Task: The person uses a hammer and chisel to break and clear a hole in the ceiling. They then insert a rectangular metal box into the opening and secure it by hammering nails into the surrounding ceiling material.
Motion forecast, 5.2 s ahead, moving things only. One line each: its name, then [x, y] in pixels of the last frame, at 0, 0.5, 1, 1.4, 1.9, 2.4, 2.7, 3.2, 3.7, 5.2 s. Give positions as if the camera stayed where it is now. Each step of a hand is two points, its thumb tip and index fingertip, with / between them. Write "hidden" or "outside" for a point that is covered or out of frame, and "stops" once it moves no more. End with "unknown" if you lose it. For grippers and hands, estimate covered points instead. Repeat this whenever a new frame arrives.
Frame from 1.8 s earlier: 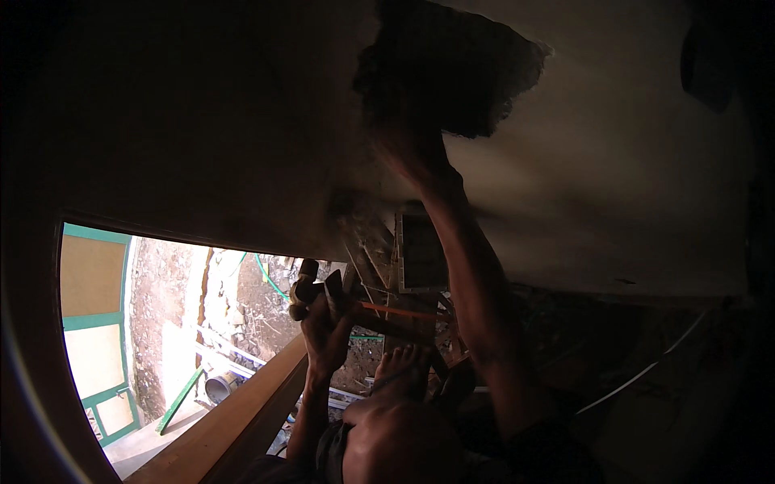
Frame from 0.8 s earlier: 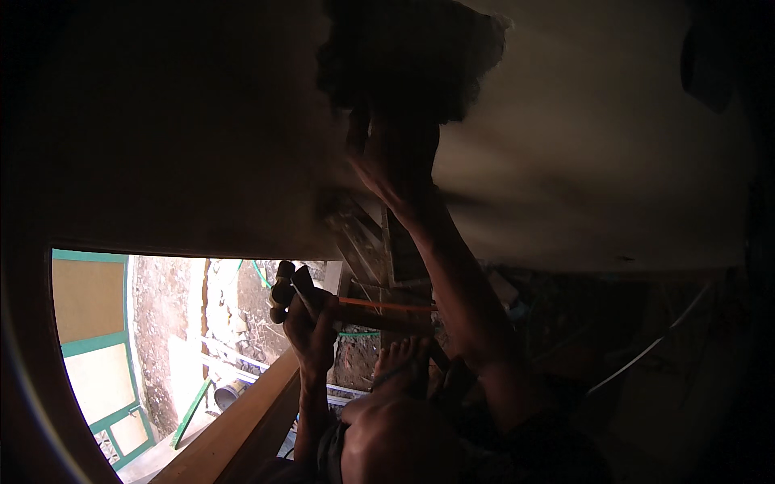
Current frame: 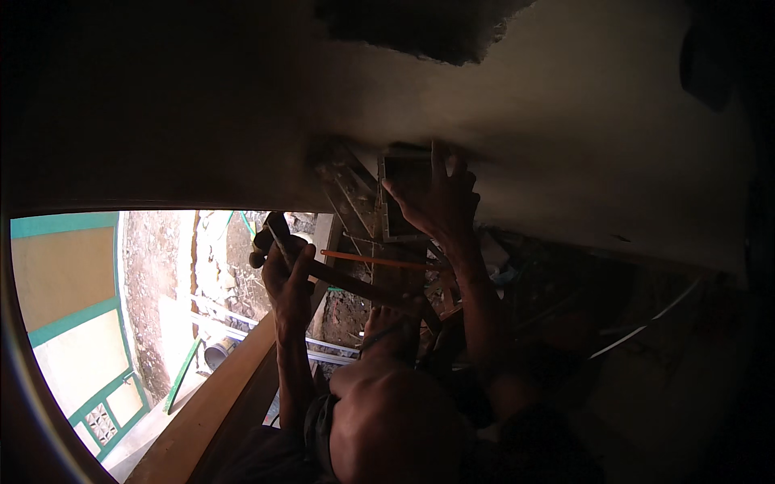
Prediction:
wooden-handled hammer: [331, 277] [330, 281] [335, 281] [336, 283] [336, 274] [332, 259] [336, 259] [340, 240] [345, 144] [384, 113]
steel chisel: [288, 246] [283, 250] [291, 247] [296, 253] [297, 244] [296, 228] [301, 228] [303, 212] [309, 114] [336, 100]
gray rectangular electrical box: [409, 196] [429, 198] [394, 199] [404, 88] [419, 8] outside outside [425, 20] [413, 35] [445, 27]
left hand: [313, 246]/[306, 250] [305, 251]/[301, 254] [314, 247]/[308, 251] [324, 252]/[318, 250] [319, 245]/[314, 248] [318, 231]/[313, 234] [323, 233]/[317, 234] [335, 213]/[327, 211] [355, 116]/[316, 101] [390, 89]/[341, 80]
right hand: [394, 185]/[432, 144] [469, 192]/[421, 184] [427, 217]/[414, 189] [348, 120]/[503, 76] [340, 49]/[502, 32] [345, 36]/[485, 23] [359, 42]/[485, 25] [367, 51]/[487, 43] [387, 75]/[490, 57] [426, 94]/[443, 59]

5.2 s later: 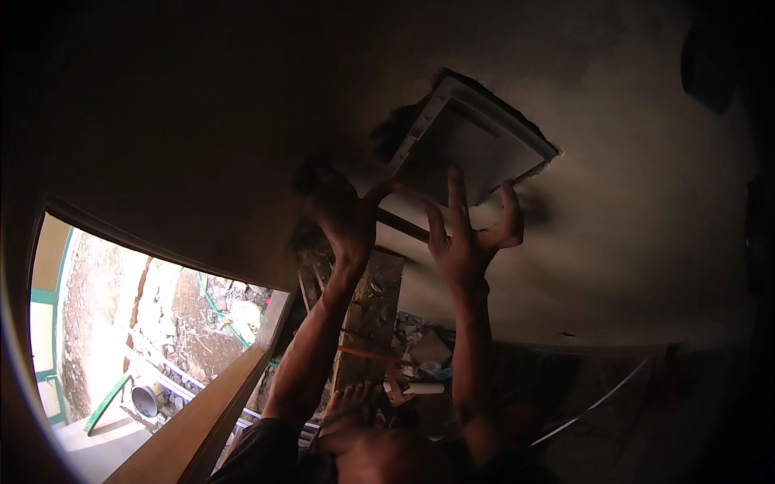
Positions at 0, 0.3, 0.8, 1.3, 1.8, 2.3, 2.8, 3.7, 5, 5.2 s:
wooden-handled hammer: [378, 214] [390, 211] [401, 216] [386, 232] [362, 347] [372, 338] [373, 339] [378, 323] stops
steel chisel: [333, 189] [334, 179] [332, 176] [317, 193] [304, 290] [328, 285] [343, 282] hidden hidden hidden
gray rectangular electrical box: [470, 142] [474, 144] [467, 145] [429, 163] [520, 297] [480, 383] [474, 382] [445, 370] [292, 337] [258, 341]
left hand: [391, 191]/[342, 168] [395, 181]/[356, 169] [397, 174]/[373, 172] [374, 191]/[353, 179] [353, 303]/[338, 310] [381, 290]/[383, 275] [375, 290]/[377, 273] [357, 325]/[348, 307] [299, 346]/[291, 325] [267, 352]/[268, 342]
right hand: [430, 206]/[458, 175] [442, 202]/[449, 189] [487, 173]/[535, 164] [471, 192]/[495, 174] [552, 331]/[573, 310] [509, 403]/[527, 391] [494, 394]/[511, 381] [469, 394]/[491, 380] [343, 369]/[352, 354] [334, 351]/[340, 334]

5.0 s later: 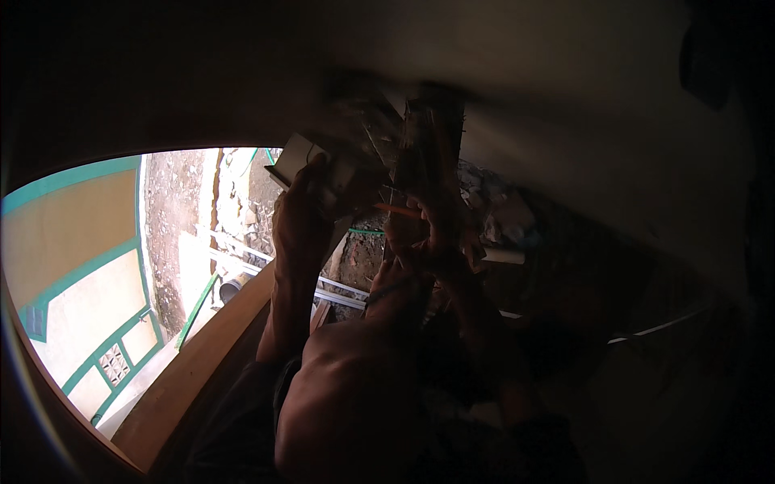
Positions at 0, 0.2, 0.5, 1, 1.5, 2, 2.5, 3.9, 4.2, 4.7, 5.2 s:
steel chisel: hidden hidden hidden [415, 155] [420, 177] [489, 197] [446, 244] [482, 320] [478, 315] [423, 257] [467, 287]
gray rectangular electrical box: [322, 177] [285, 188] [303, 193] [298, 196] [301, 193] [321, 174] [367, 191] [360, 190] [355, 192] [358, 187] [363, 182]
left hand: [330, 186]/[321, 162] [295, 199]/[298, 188] [307, 209]/[303, 193] [295, 204]/[303, 197] [297, 201]/[305, 195] [328, 189]/[335, 183] [362, 190]/[373, 186] [360, 192]/[372, 189] [361, 189]/[373, 189] [360, 185]/[373, 182] [371, 191]/[382, 185]
right hand: [386, 211]/[396, 190] [387, 196]/[392, 175] [402, 184]/[403, 155] [395, 202]/[385, 188] [427, 172]/[420, 168] [510, 218]/[486, 188] [461, 271]/[458, 238] [428, 323]/[460, 289] [444, 295]/[486, 341] [421, 258]/[459, 307] [440, 265]/[459, 300]

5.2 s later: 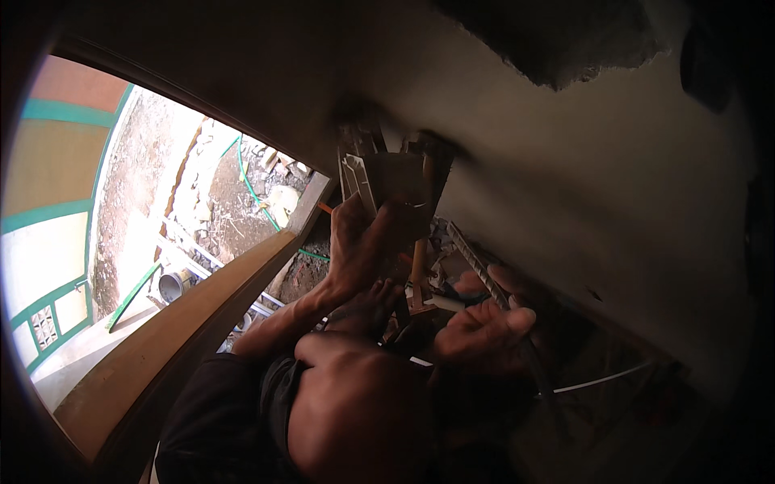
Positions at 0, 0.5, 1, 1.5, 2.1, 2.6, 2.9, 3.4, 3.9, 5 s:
steel chisel: [504, 306] [505, 299] [520, 272] [618, 290] [530, 270] [467, 186] [443, 187] [469, 178] [497, 170] [576, 245]
gray rectangular electrical box: [389, 197] [378, 202] [420, 178] [374, 184] [427, 187] [397, 188] [404, 162] [421, 199] [453, 194] [437, 201]
left hand: [398, 208]/[403, 206] [388, 198]/[384, 182] [435, 214]/[429, 195] [391, 183]/[382, 175] [435, 200]/[425, 188] [404, 189]/[406, 181] [407, 203]/[405, 195] [411, 269]/[412, 257] [411, 178]/[450, 143] [436, 165]/[446, 173]
right hand: [480, 284]/[504, 315] [503, 306]/[530, 322] [513, 255]/[503, 234] [601, 292]/[611, 272] [523, 258]/[507, 235] [455, 197]/[455, 199] [438, 206]/[441, 202] [435, 217]/[435, 199] [488, 202]/[477, 182] [592, 251]/[574, 230]

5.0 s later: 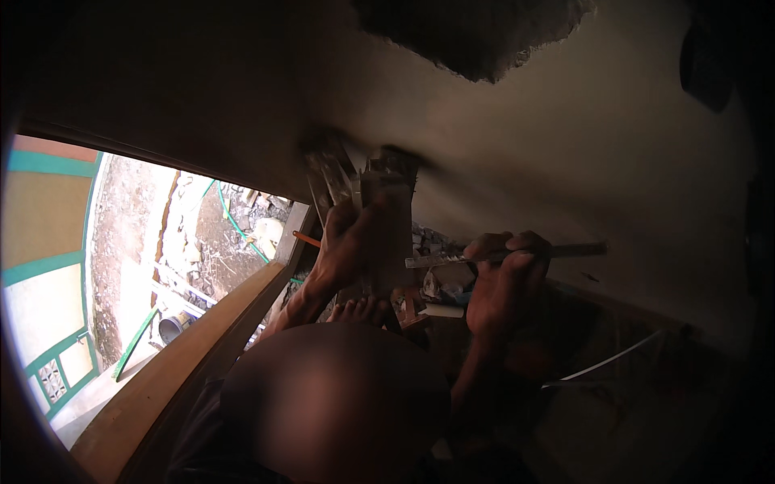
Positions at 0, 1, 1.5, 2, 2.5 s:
steel chisel: [509, 255] [509, 317] [508, 314] [450, 263] [488, 277]
right hand: [524, 259]/[507, 241] [468, 328]/[475, 301] [441, 308]/[454, 282] [464, 294]/[468, 278] [499, 275]/[495, 247]

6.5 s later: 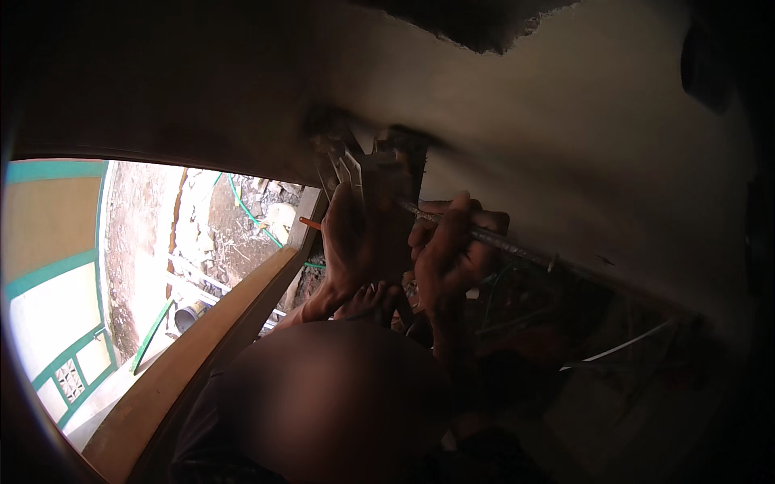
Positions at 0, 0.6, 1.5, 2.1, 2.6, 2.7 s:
steel chisel: [476, 234] [458, 252] [464, 262] [445, 286] [451, 274] [474, 244]
gray rectangular electrical box: [379, 212] [374, 202] [375, 225] [370, 225] [394, 213] [389, 218]
left hand: [380, 206]/[368, 195] [390, 212]/[368, 212] [370, 200]/[360, 189] [366, 202]/[356, 196] [399, 217]/[379, 201] [402, 216]/[382, 198]
right hand: [477, 224]/[450, 227] [446, 222]/[449, 217] [469, 249]/[467, 228] [414, 239]/[406, 233] [436, 242]/[419, 232] [479, 225]/[452, 223]

